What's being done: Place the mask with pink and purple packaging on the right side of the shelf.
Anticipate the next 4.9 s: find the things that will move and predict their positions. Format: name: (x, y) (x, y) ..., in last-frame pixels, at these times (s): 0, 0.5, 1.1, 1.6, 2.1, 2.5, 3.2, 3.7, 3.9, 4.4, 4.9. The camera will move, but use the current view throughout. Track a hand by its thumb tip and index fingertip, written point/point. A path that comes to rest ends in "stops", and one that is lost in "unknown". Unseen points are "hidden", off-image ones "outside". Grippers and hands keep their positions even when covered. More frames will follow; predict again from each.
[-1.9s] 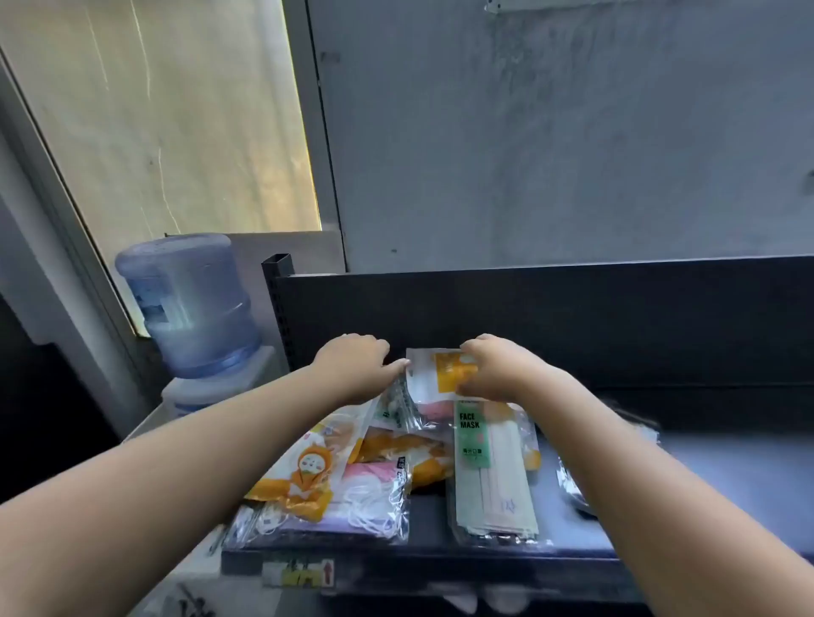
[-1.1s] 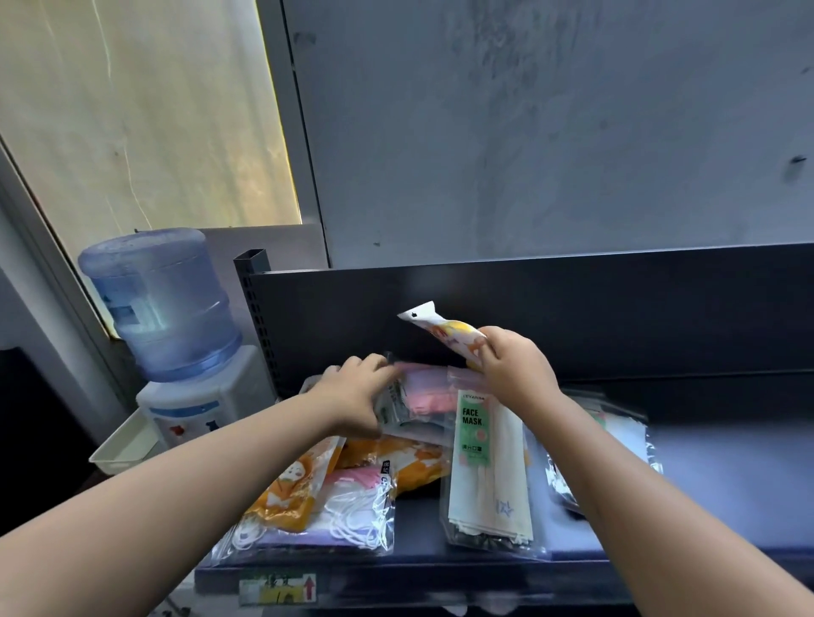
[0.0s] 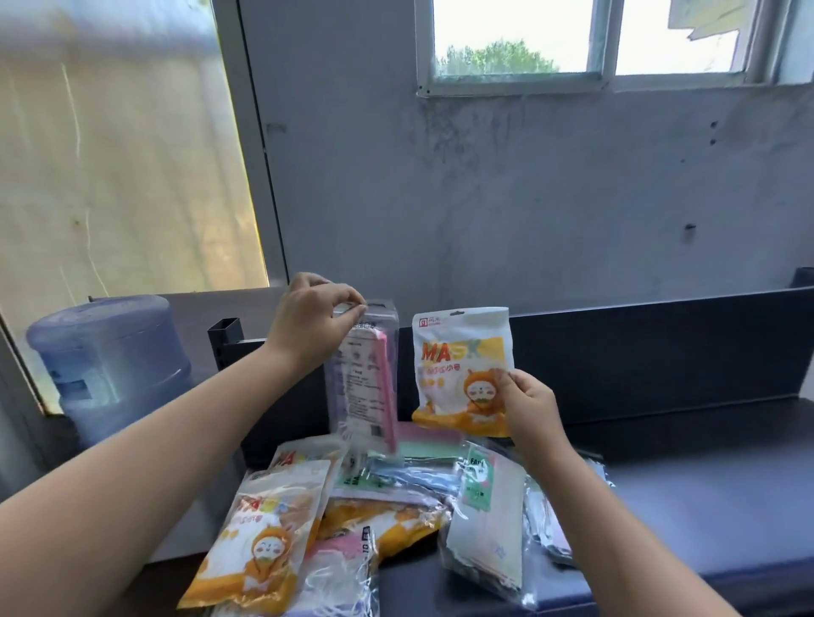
orange and white cartoon mask pack: (463, 370) (547, 381) (685, 405) (735, 380) (799, 392) (796, 414) (791, 431) stops
pink and purple mask pack: (364, 379) (487, 397) (668, 425) (742, 403) outside outside outside (779, 397) (746, 399) (730, 445) (728, 458)
left hand: (360, 308)/(359, 305) (476, 318)/(469, 322) (643, 344)/(640, 350) (719, 334)/(719, 338) (809, 338)/outside outside outside (807, 317)/(804, 312) (727, 325)/(750, 341) (730, 420)/(691, 406) (743, 424)/(724, 420)
right hand: (498, 370)/(483, 380) (600, 385)/(584, 396) (775, 409)/(747, 415) outside/(798, 379) outside outside outside/(810, 360) outside/(795, 391) (798, 395)/(796, 392) (797, 426)/(772, 396) (776, 439)/(747, 420)

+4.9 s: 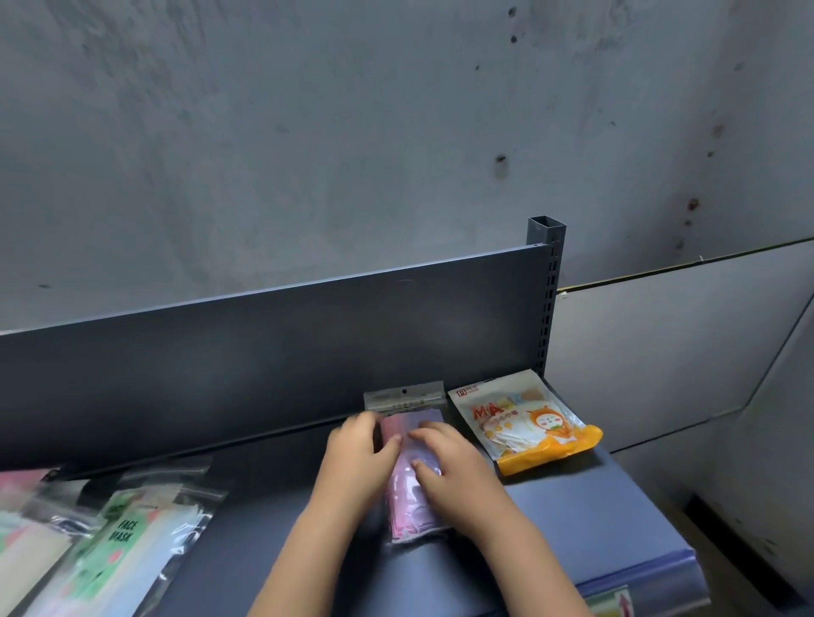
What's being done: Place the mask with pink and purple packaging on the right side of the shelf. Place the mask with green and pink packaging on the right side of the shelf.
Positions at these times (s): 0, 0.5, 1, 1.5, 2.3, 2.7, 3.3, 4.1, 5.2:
pink and purple mask pack: (412, 468) (408, 425) stops
orange and white cartoon mask pack: hidden hidden outside outside outside outside outside outside (125, 520)
green and pink mask pack: hidden outside outside outside outside outside outside outside (247, 510)
left hand: (396, 439)/(387, 432) (325, 453)/(307, 433) (162, 507)/(156, 483) outside outside outside outside outside outside/(60, 538)
right hand: (418, 461)/(410, 431) (370, 449)/(390, 406) (212, 500)/(246, 450) outside outside outside outside outside (260, 543)/(265, 503)

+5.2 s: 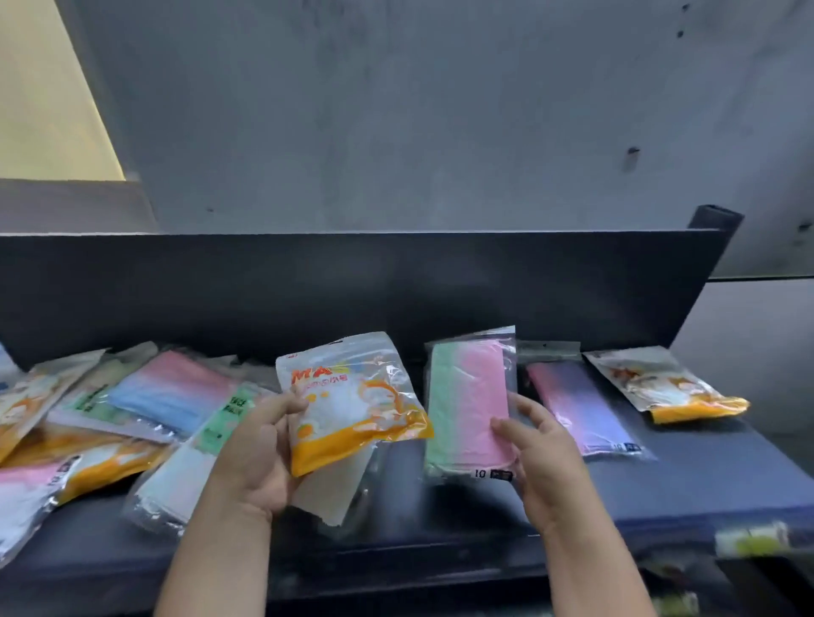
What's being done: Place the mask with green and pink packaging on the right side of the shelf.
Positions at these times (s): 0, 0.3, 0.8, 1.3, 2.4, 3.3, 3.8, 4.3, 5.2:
orange and white cartoon mask pack: (352, 401) (461, 397) (573, 378) (633, 386) (587, 361) (571, 346) (665, 331) (706, 351) (707, 372)
green and pink mask pack: (471, 406) (522, 409) (632, 400) (628, 397) (598, 413) (585, 397) (594, 401) stops
left hand: (314, 406)/(338, 397) (401, 405)/(409, 398) (478, 391)/(481, 380) (529, 400)/(518, 386) (512, 382)/(506, 383) (493, 365)/(495, 363) (577, 361)/(582, 351) (658, 376)/(633, 353) (671, 387)/(633, 370)
right hand: (493, 430)/(493, 401) (550, 429)/(546, 400) (656, 411)/(652, 391) (644, 423)/(627, 394) (590, 424)/(585, 393) (580, 390)/(580, 391) (706, 332)/(659, 336) (721, 370)/(717, 358) (731, 386)/(717, 382)

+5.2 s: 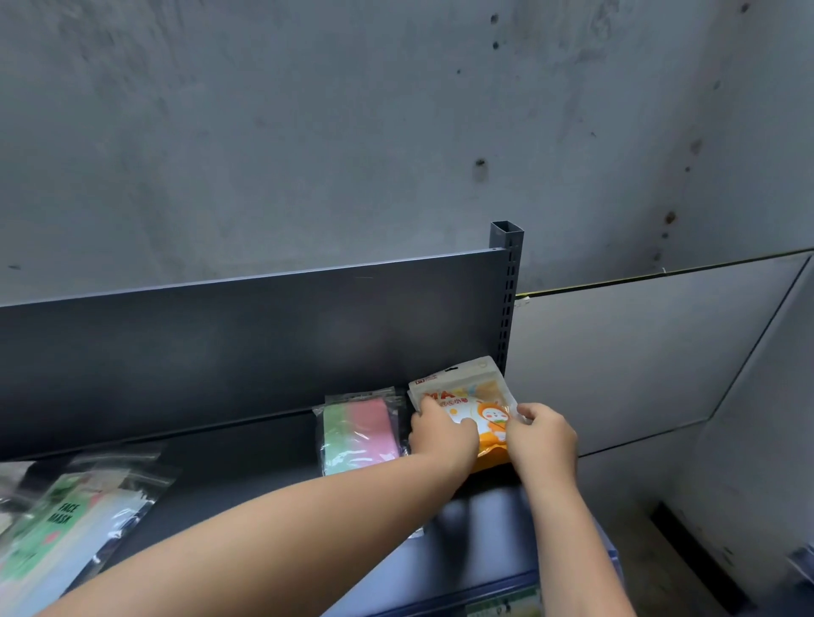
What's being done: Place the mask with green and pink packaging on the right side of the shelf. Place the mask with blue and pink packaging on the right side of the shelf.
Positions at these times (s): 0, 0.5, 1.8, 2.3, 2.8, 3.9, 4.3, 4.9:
orange and white cartoon mask pack: (468, 412) (466, 411) (484, 409) stops
left hand: (461, 424)/(435, 406) (463, 420)/(437, 408) (113, 457)/(110, 412) outside outside outside outside outside
right hand: (524, 414)/(519, 408) (522, 420)/(512, 409) (162, 444)/(206, 394) (56, 506)/(105, 456) outside outside outside outside

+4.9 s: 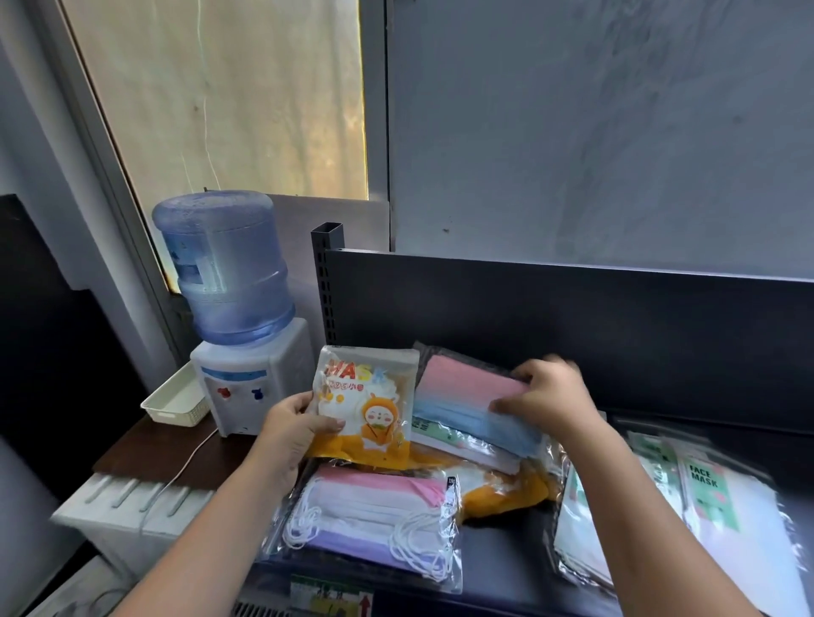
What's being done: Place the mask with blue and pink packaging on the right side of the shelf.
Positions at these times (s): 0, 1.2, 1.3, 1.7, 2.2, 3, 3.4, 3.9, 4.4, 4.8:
orange and white cartoon mask pack: (364, 406) (549, 386) (585, 388) (684, 429) (732, 433) (808, 451) outside outside outside outside
blue and pink mask pack: (478, 403) (746, 431) (806, 434) outside outside outside outside outside stops
left hand: (346, 433)/(327, 401) (560, 408)/(551, 385) (608, 414)/(598, 389) (755, 463)/(740, 441) outside/(809, 443) outside outside outside outside outside
right hand: (490, 407)/(514, 380) (782, 469)/(784, 446) outside outside outside outside outside outside outside outside

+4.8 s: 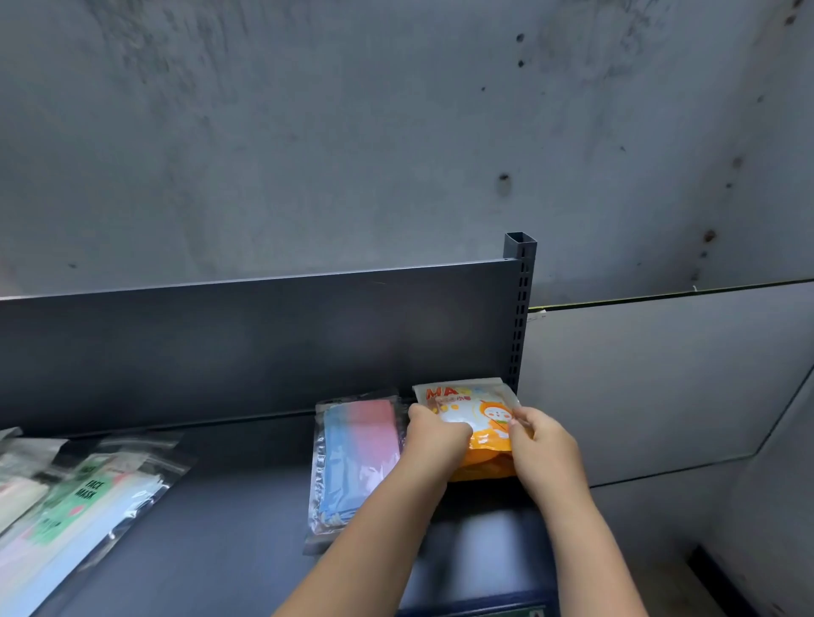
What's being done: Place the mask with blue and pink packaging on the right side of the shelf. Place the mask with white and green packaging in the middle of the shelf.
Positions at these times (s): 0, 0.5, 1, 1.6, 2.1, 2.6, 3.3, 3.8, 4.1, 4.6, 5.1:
orange and white cartoon mask pack: (471, 422) (472, 423) (509, 408) (509, 408) (509, 408) hidden hidden hidden hidden hidden hidden
white mask pack with green label: outside outside outside outside outside outside outside outside outside outside (4, 436)
left hand: (459, 434)/(425, 412) (461, 419)/(438, 407) (427, 402)/(402, 366) (189, 426)/(171, 389) outside outside outside outside outside outside outside
right hand: (518, 421)/(514, 407) (515, 414)/(515, 402) (444, 396)/(451, 368) (211, 428)/(242, 388) outside/(7, 458) outside outside outside outside outside (14, 449)/(15, 446)

